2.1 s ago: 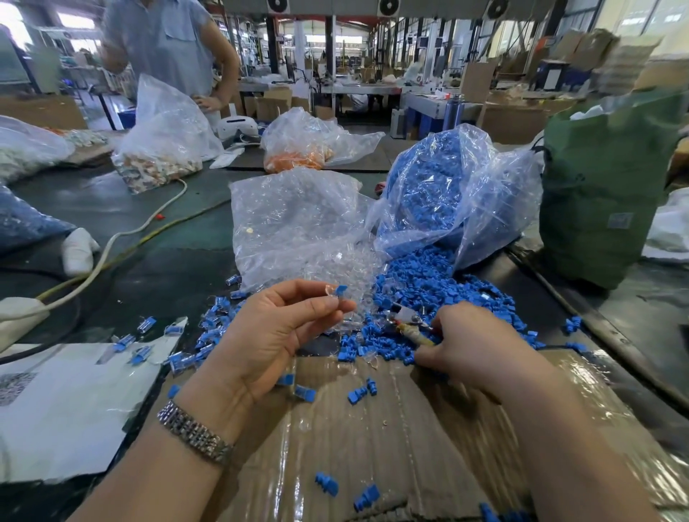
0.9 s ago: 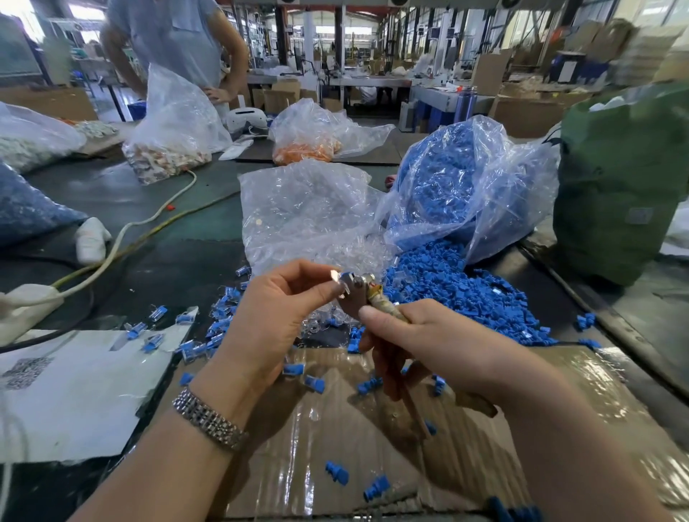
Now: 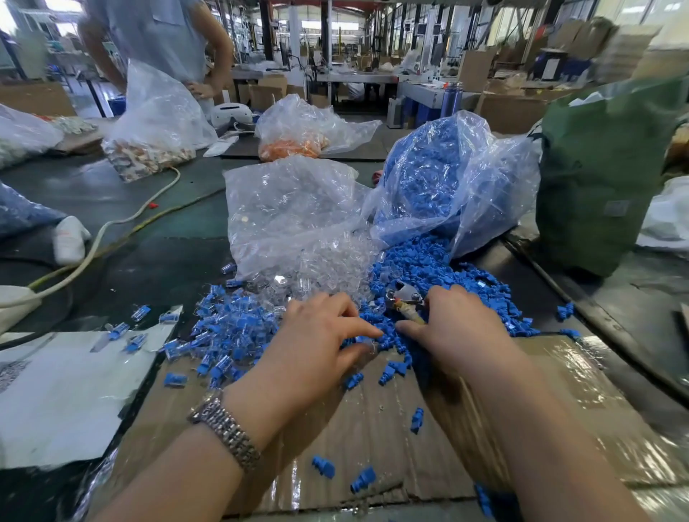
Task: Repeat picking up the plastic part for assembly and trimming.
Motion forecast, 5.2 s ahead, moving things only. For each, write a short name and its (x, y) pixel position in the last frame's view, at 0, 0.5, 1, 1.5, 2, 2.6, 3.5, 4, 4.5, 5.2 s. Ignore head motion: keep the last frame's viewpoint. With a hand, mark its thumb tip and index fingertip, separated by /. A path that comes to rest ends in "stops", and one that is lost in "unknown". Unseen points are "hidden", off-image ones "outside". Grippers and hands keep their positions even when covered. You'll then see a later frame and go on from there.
metal cutting pliers with yellow taped handle: (409, 311) (404, 299) (404, 299) (404, 299) (404, 299) (423, 301) (368, 304) (398, 273) (409, 306) (475, 333)
small clear plastic part: (366, 343) (356, 319) (346, 293) (348, 291) (345, 289) (327, 275) (328, 279) hidden hidden hidden
small blue plastic part: hidden (385, 376) (368, 285) (359, 290) (355, 290) (338, 276) (335, 272) hidden hidden hidden
left hand: (375, 340)/(389, 323) (330, 299)/(324, 302) (340, 308)/(346, 293) (343, 309)/(352, 293) (341, 307)/(349, 292) (327, 292)/(334, 271) (331, 286)/(333, 268) (285, 275)/(290, 266) (340, 323)/(361, 304) (364, 338)/(361, 326)
right hand: (393, 322)/(430, 309) (383, 383)/(374, 369) (376, 286)/(365, 280) (365, 291)/(364, 291) (390, 282)/(406, 276) (416, 316)/(441, 322) (346, 313)/(359, 356) (376, 280)/(381, 316) (395, 323)/(429, 307) (355, 339)/(358, 329)

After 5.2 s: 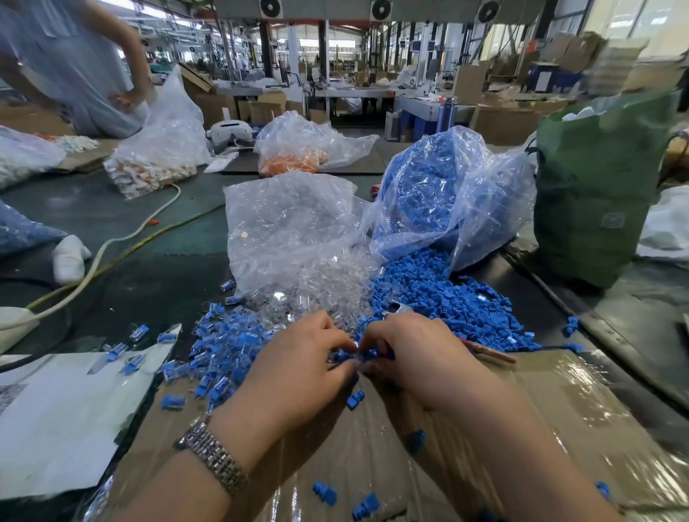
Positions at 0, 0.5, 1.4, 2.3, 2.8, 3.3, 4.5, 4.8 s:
metal cutting pliers with yellow taped handle: (474, 349) (474, 349) (474, 349) (407, 329) (421, 305) (375, 325) (405, 323) (408, 329)
small clear plastic part: hidden hidden (351, 317) (336, 305) (321, 293) (326, 292) hidden hidden
small blue plastic part: hidden hidden hidden (347, 306) (331, 292) (332, 288) hidden hidden
left hand: (365, 355)/(361, 343) (366, 355)/(365, 349) (344, 324)/(358, 317) (337, 319)/(344, 308) (322, 306)/(330, 295) (324, 302)/(332, 287) (298, 321)/(304, 316) (335, 345)/(338, 331)
right hand: (355, 357)/(358, 346) (369, 350)/(371, 349) (355, 314)/(359, 314) (395, 340)/(423, 321) (420, 318)/(431, 337) (363, 357)/(365, 369) (395, 333)/(422, 329) (395, 343)/(425, 328)

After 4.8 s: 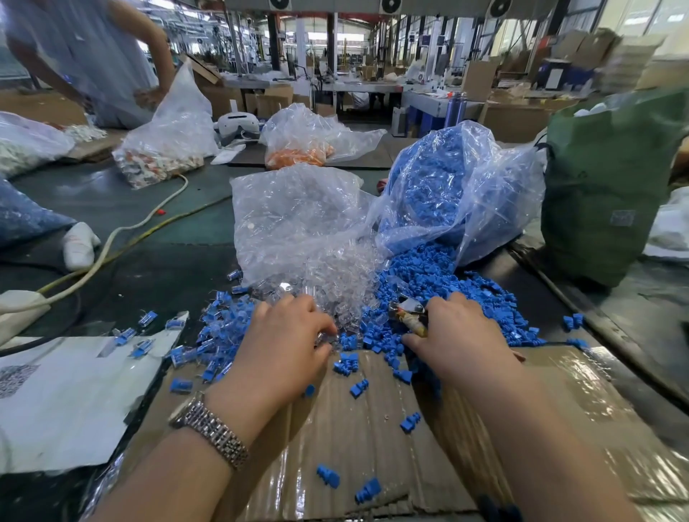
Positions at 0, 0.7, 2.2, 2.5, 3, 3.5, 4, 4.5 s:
metal cutting pliers with yellow taped handle: (412, 321) (453, 337) (416, 334) (429, 297) (387, 320) (379, 317) (429, 295) (415, 320)
small clear plastic part: hidden (330, 316) (337, 295) (329, 287) (341, 293) hidden hidden hidden
small blue plastic part: hidden hidden (348, 295) (337, 284) (345, 285) (346, 288) hidden hidden
left hand: (340, 335)/(343, 321) (329, 302)/(325, 311) (337, 309)/(344, 295) (329, 300)/(331, 285) (340, 297)/(340, 281) (339, 301)/(340, 287) (249, 296)/(254, 296) (350, 341)/(354, 335)
right hand: (399, 334)/(430, 321) (350, 358)/(346, 352) (409, 349)/(435, 343) (418, 314)/(441, 331) (363, 337)/(367, 361) (345, 319)/(363, 370) (403, 300)/(441, 326) (396, 329)/(431, 325)

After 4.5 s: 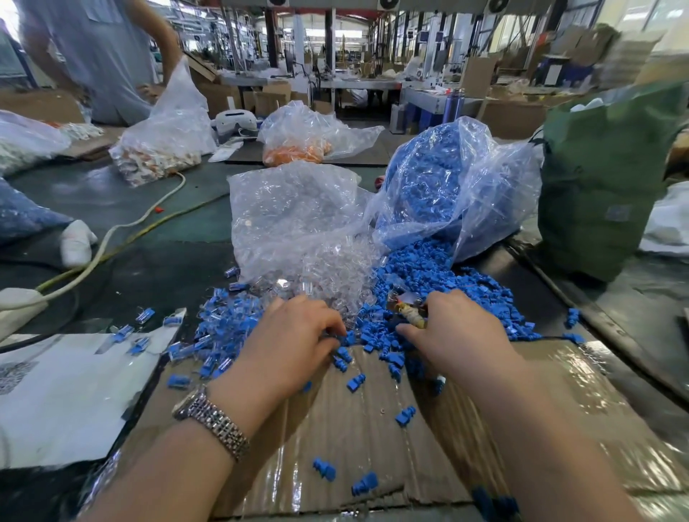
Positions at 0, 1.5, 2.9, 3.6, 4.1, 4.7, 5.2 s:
metal cutting pliers with yellow taped handle: (411, 314) (466, 341) (466, 341) (466, 341) (409, 336) (381, 308) (371, 308)
small clear plastic part: hidden (329, 305) (334, 296) (339, 297) (336, 293) (322, 276) (329, 283)
small blue plastic part: hidden hidden (366, 293) (347, 301) (346, 293) (328, 270) (337, 279)
left hand: (347, 335)/(350, 330) (324, 311)/(324, 292) (328, 311)/(336, 293) (340, 316)/(350, 298) (335, 309)/(343, 295) (320, 285)/(326, 268) (331, 294)/(333, 278)
right hand: (392, 324)/(427, 319) (351, 334)/(354, 336) (368, 298)/(365, 290) (352, 300)/(349, 297) (403, 355)/(427, 334) (363, 336)/(361, 357) (349, 321)/(362, 356)

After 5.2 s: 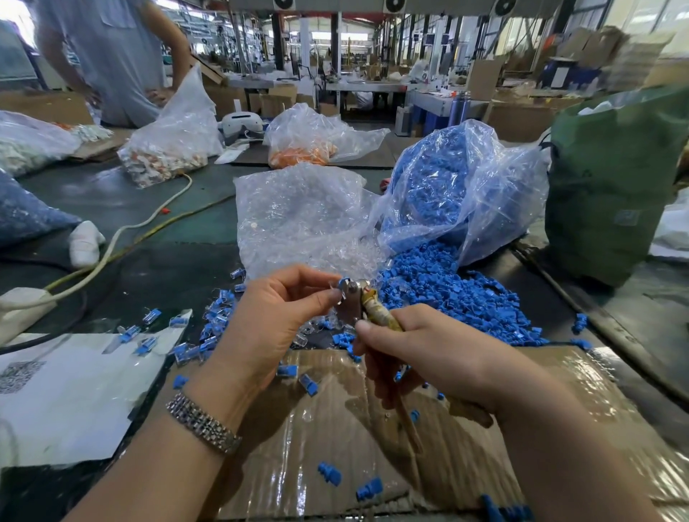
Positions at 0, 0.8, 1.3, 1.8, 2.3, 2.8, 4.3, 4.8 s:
metal cutting pliers with yellow taped handle: (378, 313) (426, 308) (412, 320) (496, 352) (496, 352) (496, 352) (496, 352) (421, 326)
small clear plastic part: hidden hidden hidden hidden hidden (354, 309) (351, 298) (341, 292)
small blue plastic part: hidden hidden hidden hidden hidden hidden (360, 301) (350, 290)
left hand: (338, 298)/(340, 282) (255, 289)/(265, 281) (350, 338)/(366, 333) (357, 340)/(357, 336) (346, 322)/(355, 305) (350, 320)/(355, 305) (348, 313)/(361, 300) (341, 303)/(352, 289)
right hand: (356, 326)/(368, 361) (407, 315)/(440, 327) (400, 332)/(431, 320) (368, 337)/(365, 333) (403, 331)/(385, 330) (375, 294)/(383, 285) (364, 300)/(363, 298) (411, 344)/(442, 327)

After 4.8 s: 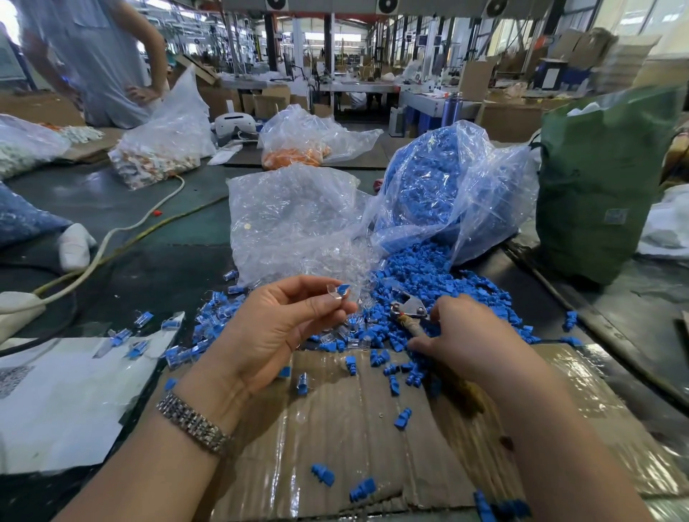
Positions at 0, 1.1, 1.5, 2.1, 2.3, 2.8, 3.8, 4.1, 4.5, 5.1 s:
metal cutting pliers with yellow taped handle: (413, 325) (377, 319) (372, 316) (421, 311) (416, 316) (497, 353) (497, 353) (497, 353) (497, 353) (415, 330)
small clear plastic part: hidden hidden hidden hidden hidden hidden (341, 320) (343, 316) (341, 302) (336, 296)
small blue plastic part: hidden hidden hidden hidden hidden hidden (346, 319) (348, 313) (349, 302) (347, 296)
left hand: (333, 303)/(344, 289) (331, 295)/(337, 276) (333, 299)/(341, 283) (305, 311)/(325, 302) (334, 327)/(342, 324) (330, 315)/(323, 315) (334, 322)/(339, 320) (337, 317)/(343, 312) (341, 315)/(350, 299) (337, 307)/(347, 295)
right hand: (404, 344)/(434, 326) (358, 339)/(364, 359) (339, 320)/(365, 366) (407, 323)/(440, 323) (399, 329)/(433, 320) (376, 352)/(371, 347) (347, 319)/(340, 316) (351, 313)/(351, 315) (354, 305)/(353, 303) (405, 332)/(436, 318)

